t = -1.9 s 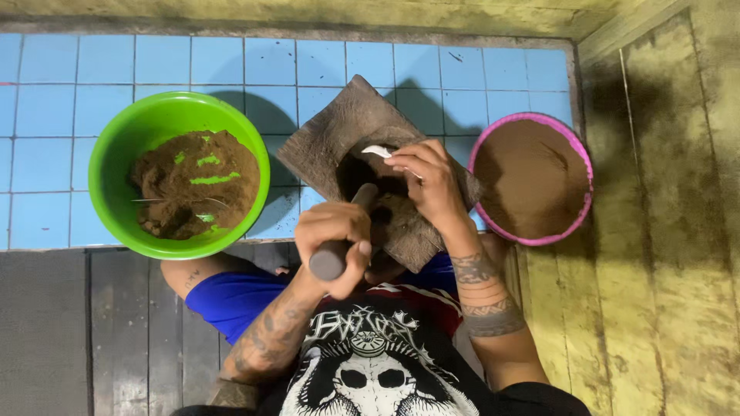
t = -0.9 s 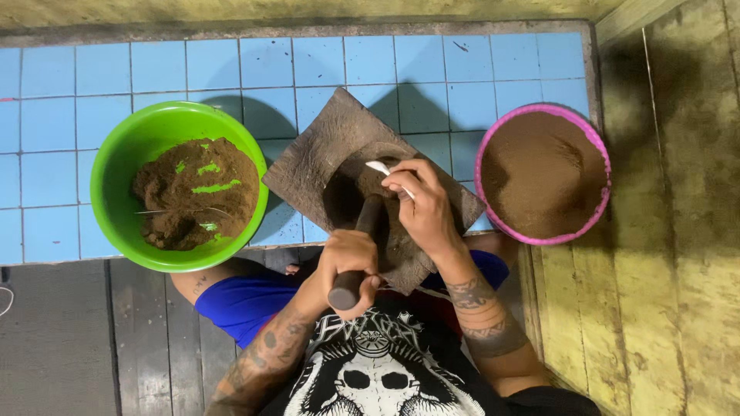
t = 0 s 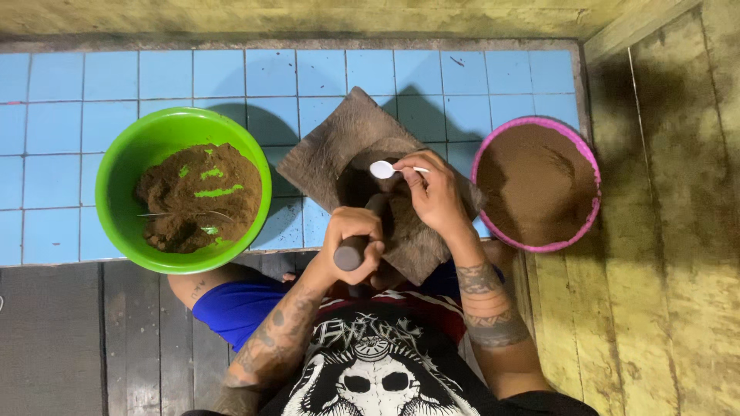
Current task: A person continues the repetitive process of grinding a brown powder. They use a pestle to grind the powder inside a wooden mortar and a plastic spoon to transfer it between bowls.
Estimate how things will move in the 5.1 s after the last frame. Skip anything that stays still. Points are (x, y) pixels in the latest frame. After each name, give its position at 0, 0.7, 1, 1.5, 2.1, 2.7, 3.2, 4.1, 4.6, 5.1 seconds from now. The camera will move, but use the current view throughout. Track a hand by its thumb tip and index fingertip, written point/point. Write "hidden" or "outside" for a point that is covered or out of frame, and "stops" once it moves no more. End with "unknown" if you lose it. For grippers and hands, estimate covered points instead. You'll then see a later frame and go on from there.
dark wooden pestle: (362, 226) (363, 241) (393, 221) (388, 253) (378, 257) (362, 234) (400, 215) (383, 227) (365, 215) (335, 196)
white plastic spoon: (397, 169) (387, 188) (411, 167) (399, 176) (391, 183) (383, 186) (387, 170) (385, 184) (390, 169) (392, 186)
left hand: (385, 246)/(372, 257) (393, 282)/(381, 287) (428, 236)/(404, 241) (418, 262)/(401, 274) (413, 260)/(390, 273) (393, 239)/(381, 253) (437, 232)/(420, 229) (413, 238)/(390, 244) (393, 212)/(376, 226) (339, 173)/(330, 197)
right hand: (406, 165)/(396, 168) (389, 181)/(378, 187) (407, 170)/(412, 175) (393, 170)/(387, 163) (389, 175)/(382, 182) (388, 185)/(378, 187) (390, 178)/(386, 172) (379, 200)/(382, 189) (402, 164)/(390, 169) (383, 180)/(391, 183)

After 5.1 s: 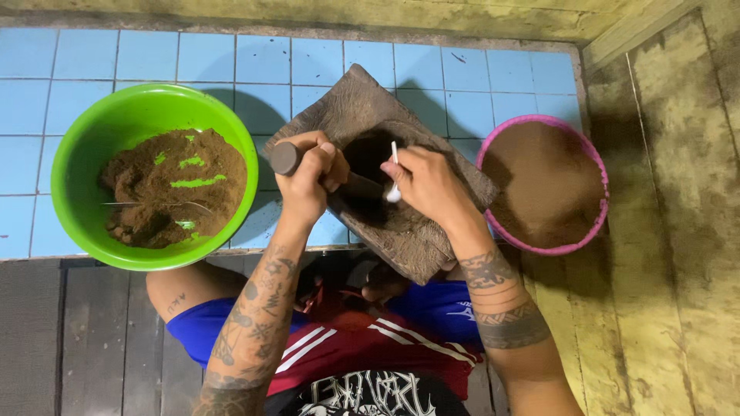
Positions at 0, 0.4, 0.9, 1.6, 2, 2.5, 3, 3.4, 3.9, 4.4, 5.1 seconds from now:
dark wooden pestle: (331, 176) (330, 174) (332, 174) (327, 178) (327, 178) (327, 177) (328, 177) (356, 221) (377, 194) (375, 232) (355, 236)
white plastic spoon: (394, 173) (403, 168) (402, 173) (394, 177) (388, 185) (389, 186) (406, 163) (397, 164) (393, 166) (389, 168) (380, 181)
left hand: (337, 148)/(325, 177) (333, 146)/(324, 173) (331, 150)/(322, 174) (329, 153)/(321, 177) (329, 153)/(322, 178) (328, 153)/(321, 177) (329, 145)/(323, 171) (390, 216)/(380, 233) (413, 183)/(393, 205) (421, 234)/(403, 245) (383, 228)/(372, 254)
right hand: (385, 166)/(393, 171) (396, 155)/(401, 169) (393, 161)/(396, 177) (386, 170)/(390, 182) (382, 174)/(382, 190) (382, 179)/(383, 192) (399, 156)/(388, 154) (399, 152)/(396, 155) (395, 172)/(388, 181) (369, 185)/(375, 187) (373, 171)/(371, 182)

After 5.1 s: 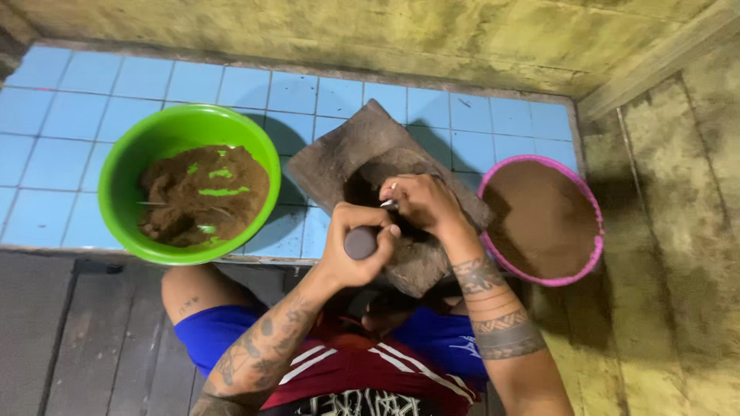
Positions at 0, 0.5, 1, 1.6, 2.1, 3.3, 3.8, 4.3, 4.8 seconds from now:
dark wooden pestle: (368, 231) (360, 206) (390, 248) (392, 235) (393, 188) (379, 227) (370, 213) (358, 215) (355, 217)
white plastic spoon: (391, 196) (400, 172) (391, 196) (390, 193) hidden (395, 190) (430, 181) (410, 185) (404, 179)
left hand: (393, 225)/(382, 249) (379, 190)/(376, 209) (432, 252)/(412, 271) (424, 237)/(407, 253) (412, 169)/(402, 189) (408, 223)/(391, 243) (387, 194)/(379, 223) (369, 194)/(363, 223) (368, 197)/(361, 226)
right hand: (385, 187)/(383, 198) (402, 165)/(394, 170) (383, 187)/(381, 197) (381, 184)/(381, 194) (398, 170)/(398, 163) (388, 185)/(388, 192) (430, 171)/(427, 174) (408, 176)/(407, 181) (410, 166)/(405, 171)

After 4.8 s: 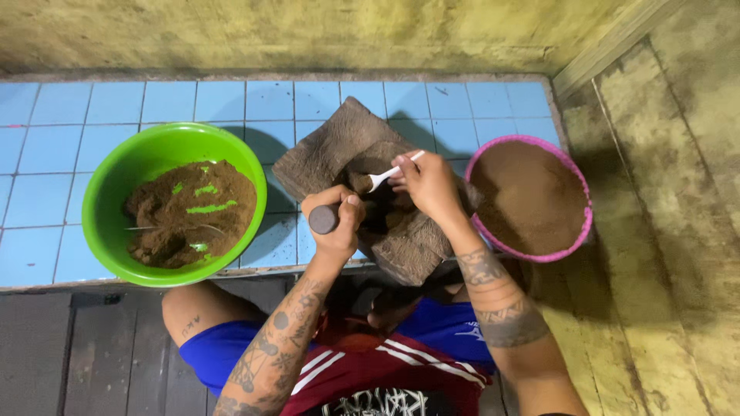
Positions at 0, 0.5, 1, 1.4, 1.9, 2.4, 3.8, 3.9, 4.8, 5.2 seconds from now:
dark wooden pestle: (343, 215) (340, 217) (340, 213) (337, 218) (336, 215) (336, 217) (333, 222) stops
white plastic spoon: (390, 172) (423, 186) (416, 186) (416, 190) (415, 187) (416, 192) (415, 196) (415, 193) (415, 191) (406, 186)
left hand: (354, 194)/(351, 223) (349, 194)/(351, 225) (348, 193)/(347, 224) (344, 197)/(344, 230) (346, 196)/(343, 227) (344, 202)/(342, 231) (340, 207)/(337, 238) (339, 208)/(335, 239) stops
right hand: (393, 159)/(389, 164) (459, 182)/(441, 181) (446, 181)/(432, 179) (442, 186)/(429, 183) (443, 185)/(432, 181) (445, 191)/(433, 189) (444, 194)/(430, 191) (444, 195)/(430, 191) (437, 200)/(427, 191) (412, 186)/(407, 184)

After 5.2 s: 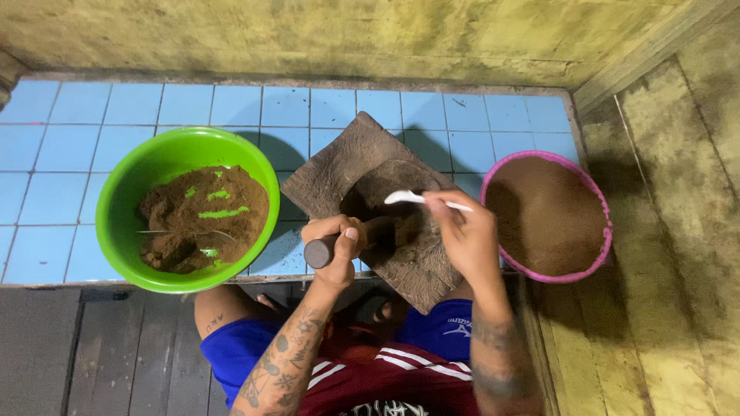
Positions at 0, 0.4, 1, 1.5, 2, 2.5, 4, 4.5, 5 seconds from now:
dark wooden pestle: (350, 239) (353, 231) (382, 227) (382, 261) (405, 235) (382, 285) (392, 253) (396, 241) (387, 275)
white plastic spoon: (424, 200) (397, 200) (410, 187) (398, 212) (406, 179) (404, 183) (397, 206) (415, 175) (401, 198)
left hand: (354, 227)/(350, 254) (368, 214)/(362, 242) (409, 222)/(395, 248) (420, 256)/(399, 283) (433, 229)/(413, 249) (436, 323)/(388, 346) (425, 252)/(400, 274) (426, 252)/(407, 263) (419, 318)/(388, 343)
right hand: (431, 200)/(425, 198) (401, 200)/(392, 199) (413, 176)/(409, 186) (396, 211)/(399, 216) (414, 175)/(402, 170) (417, 178)/(402, 180) (395, 201)/(388, 214) (421, 168)/(412, 174) (403, 187)/(396, 194)

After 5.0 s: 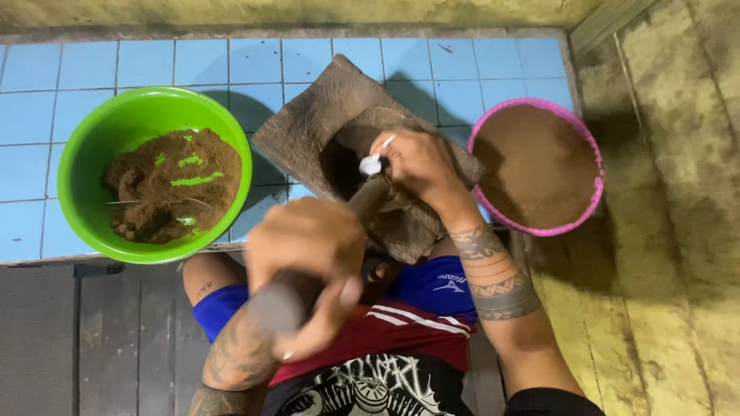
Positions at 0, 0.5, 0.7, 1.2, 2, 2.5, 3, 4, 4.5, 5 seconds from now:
dark wooden pestle: (335, 237) (364, 207) (349, 220) (355, 196) (362, 200) (356, 205) (354, 204) (347, 216) (339, 238) (366, 196)
white plastic spoon: (377, 156) (389, 143) (377, 165) (380, 133) (378, 141) (361, 166) (366, 157) (368, 156) (376, 160) (389, 144)
left hand: (366, 281)/(342, 308) (396, 232)/(379, 242) (378, 227)/(363, 248) (381, 201)/(363, 216) (389, 220)/(377, 234) (383, 221)/(369, 238) (380, 220)/(365, 238) (373, 231)/(357, 249) (360, 274)/(337, 291) (393, 197)/(373, 216)
right hand: (379, 145)/(372, 153) (392, 138)/(389, 141) (378, 162)/(379, 170) (386, 132)/(375, 133) (377, 138)/(378, 139) (362, 154)/(360, 157) (372, 149)/(371, 151) (368, 148)/(368, 151) (383, 152)/(370, 161) (383, 138)/(386, 142)

